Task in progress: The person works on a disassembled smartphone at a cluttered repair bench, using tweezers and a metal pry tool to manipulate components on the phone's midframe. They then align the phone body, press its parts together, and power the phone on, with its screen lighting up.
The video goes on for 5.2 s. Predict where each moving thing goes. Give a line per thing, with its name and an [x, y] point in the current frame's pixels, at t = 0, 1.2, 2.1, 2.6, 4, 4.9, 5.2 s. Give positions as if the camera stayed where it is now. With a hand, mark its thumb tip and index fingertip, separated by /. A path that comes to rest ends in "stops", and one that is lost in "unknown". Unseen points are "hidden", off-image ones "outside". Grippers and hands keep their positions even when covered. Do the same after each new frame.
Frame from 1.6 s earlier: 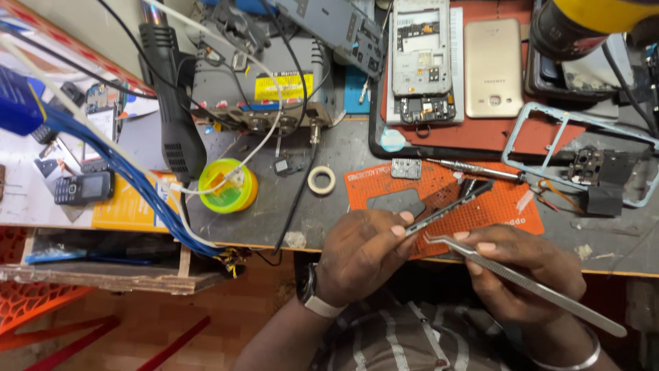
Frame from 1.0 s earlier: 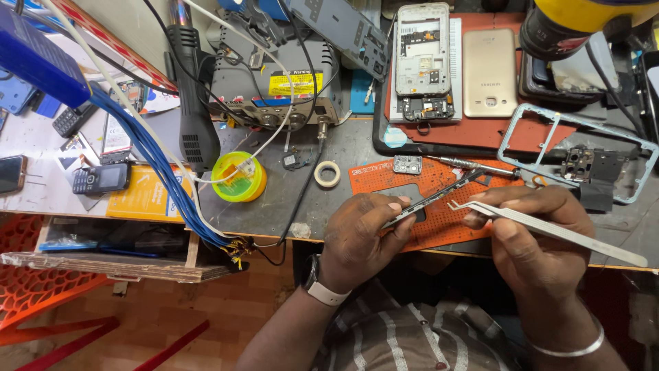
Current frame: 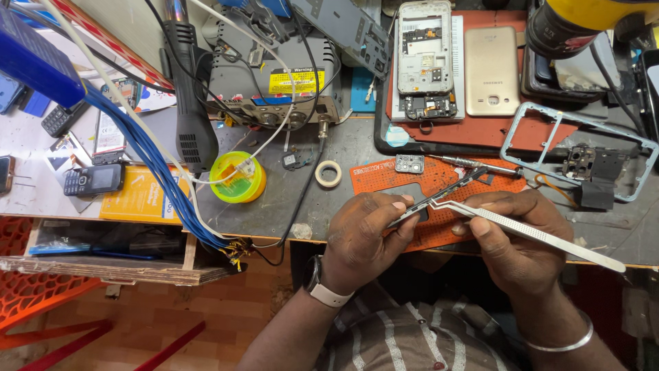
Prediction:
curved metal tweezers: [528, 232] [525, 234] [523, 236] [526, 240] [541, 248] [517, 238] [518, 238]
dark disassembled smartphone body: [436, 198] [430, 199] [429, 200] [430, 202] [440, 210] [423, 202] [423, 202]
left hand: [418, 219]/[400, 205] [411, 222]/[393, 210] [409, 223]/[391, 210] [411, 225]/[391, 212] [414, 233]/[397, 219] [406, 226]/[386, 212] [405, 226]/[385, 212]
right hand: [483, 220]/[485, 213] [476, 222]/[478, 215] [475, 223]/[478, 216] [475, 228]/[480, 219] [483, 233]/[488, 224] [466, 225]/[472, 216] [469, 226]/[474, 217]

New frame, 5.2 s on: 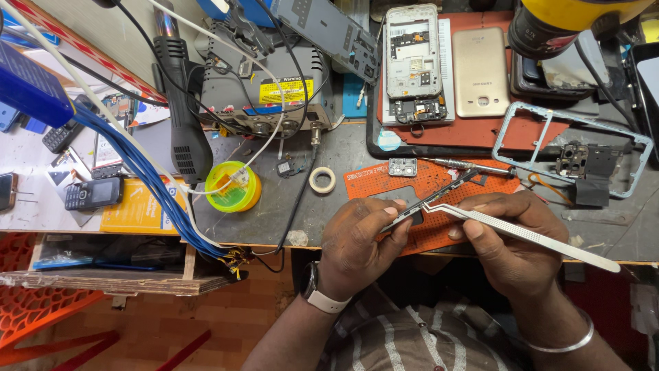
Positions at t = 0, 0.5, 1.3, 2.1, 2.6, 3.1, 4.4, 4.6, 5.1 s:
dark disassembled smartphone body: [429, 200] [430, 201] [430, 200] [430, 200] [429, 200] [430, 200] [425, 202] [424, 200] [416, 183]
left hand: [412, 224]/[393, 210] [411, 223]/[394, 210] [411, 224]/[394, 210] [411, 224]/[393, 211] [410, 223]/[392, 212] [411, 223]/[394, 210] [402, 226]/[419, 213] [398, 227]/[421, 209] [391, 209]/[409, 183]

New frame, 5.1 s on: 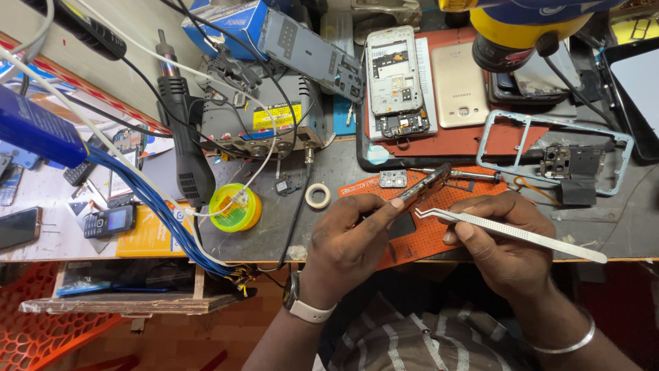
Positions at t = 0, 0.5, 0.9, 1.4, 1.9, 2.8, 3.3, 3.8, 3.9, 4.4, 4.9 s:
curved metal tweezers: [512, 232] [524, 238] [528, 244] [524, 242] [523, 241] stops
dark disassembled smartphone body: [407, 198] [417, 207] [421, 207] [414, 208] [415, 206] [424, 207] stops
left hand: [385, 224]/[400, 198] [400, 229]/[384, 204] [394, 231]/[410, 213] [387, 237]/[413, 210] [386, 230]/[403, 211] [408, 233]/[392, 214] stops
right hand: [467, 226]/[471, 217] [480, 234]/[482, 223] [483, 239]/[486, 232] [479, 237]/[481, 225] [478, 235]/[481, 224] [479, 230]/[482, 219] stops

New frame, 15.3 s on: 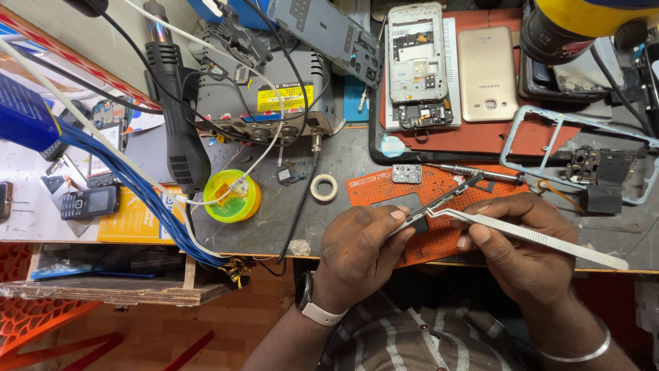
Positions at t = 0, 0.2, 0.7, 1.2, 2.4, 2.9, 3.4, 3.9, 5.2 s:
curved metal tweezers: [529, 235] [529, 235] [529, 235] [530, 232] [537, 204] [528, 200] stops
right hand: [484, 230]/[481, 217] [484, 230]/[481, 221] [483, 229]/[481, 219] [488, 228]/[480, 217] [502, 206]/[477, 205] [490, 199]/[467, 196] stops

